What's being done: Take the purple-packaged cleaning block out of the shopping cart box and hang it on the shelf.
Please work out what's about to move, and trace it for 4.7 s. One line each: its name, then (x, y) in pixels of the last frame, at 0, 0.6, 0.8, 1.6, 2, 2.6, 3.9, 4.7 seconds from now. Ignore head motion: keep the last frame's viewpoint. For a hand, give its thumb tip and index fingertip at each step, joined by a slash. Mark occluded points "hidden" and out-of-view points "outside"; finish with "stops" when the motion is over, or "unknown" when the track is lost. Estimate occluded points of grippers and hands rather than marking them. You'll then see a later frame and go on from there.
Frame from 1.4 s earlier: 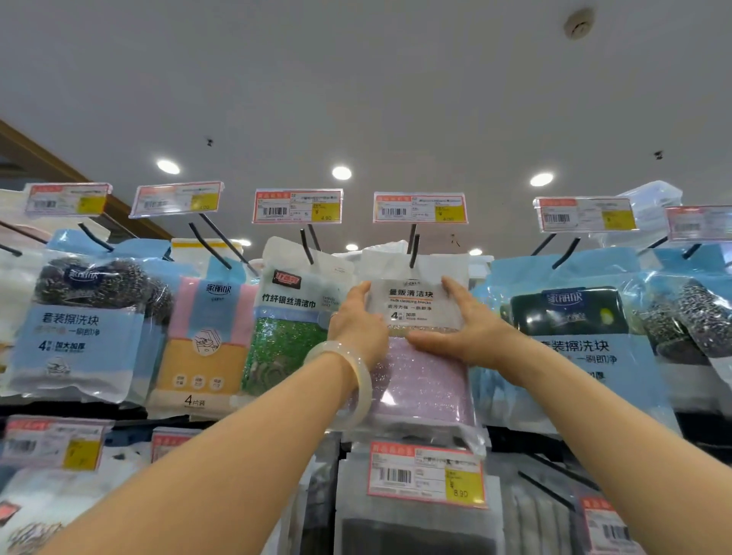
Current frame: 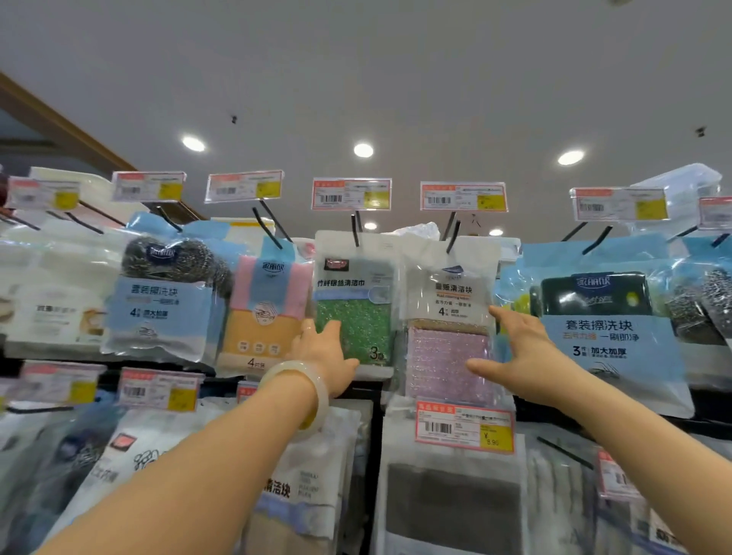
pink, blue and orange sponge pack: (267, 311) (267, 311) (269, 310) (272, 303) (271, 310) (255, 301) (258, 307) (258, 307)
blue pack of dark green scouring sponges: (603, 324) (603, 324) (603, 324) (603, 324) (603, 324) (603, 324) (603, 324) (575, 324)
left hand: (354, 356)/(336, 321) (292, 333)/(261, 308) (288, 326)/(239, 283) (295, 321)/(234, 265) (266, 304)/(232, 272) (245, 283)/(216, 255) (440, 350)/(421, 287) (546, 379)/(530, 302)
right hand: (461, 363)/(485, 302) (331, 354)/(353, 307) (320, 331)/(372, 282) (328, 309)/(376, 302) (369, 321)/(386, 298) (372, 316)/(388, 285) (472, 336)/(493, 323) (608, 348)/(618, 346)

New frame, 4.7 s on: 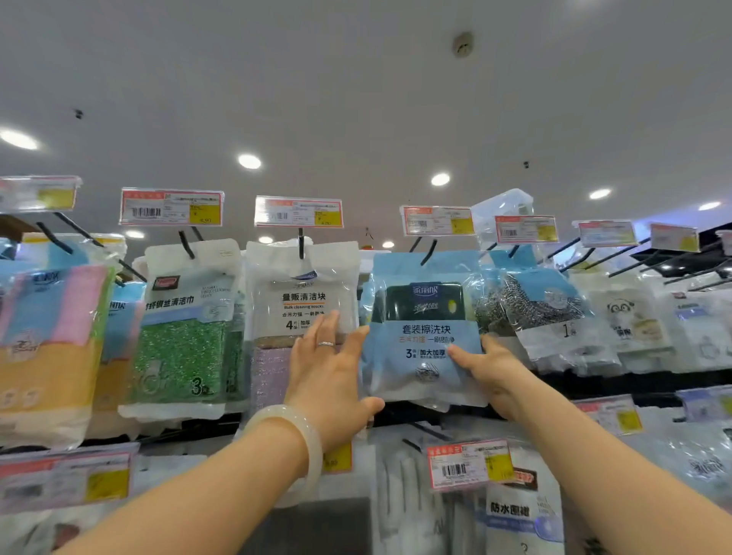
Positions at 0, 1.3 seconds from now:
blue pack of dark green scouring sponges: (424, 328) (441, 321)
left hand: (385, 388)/(370, 314) (363, 403)/(344, 352)
right hand: (442, 349)/(453, 345) (424, 391)/(448, 352)

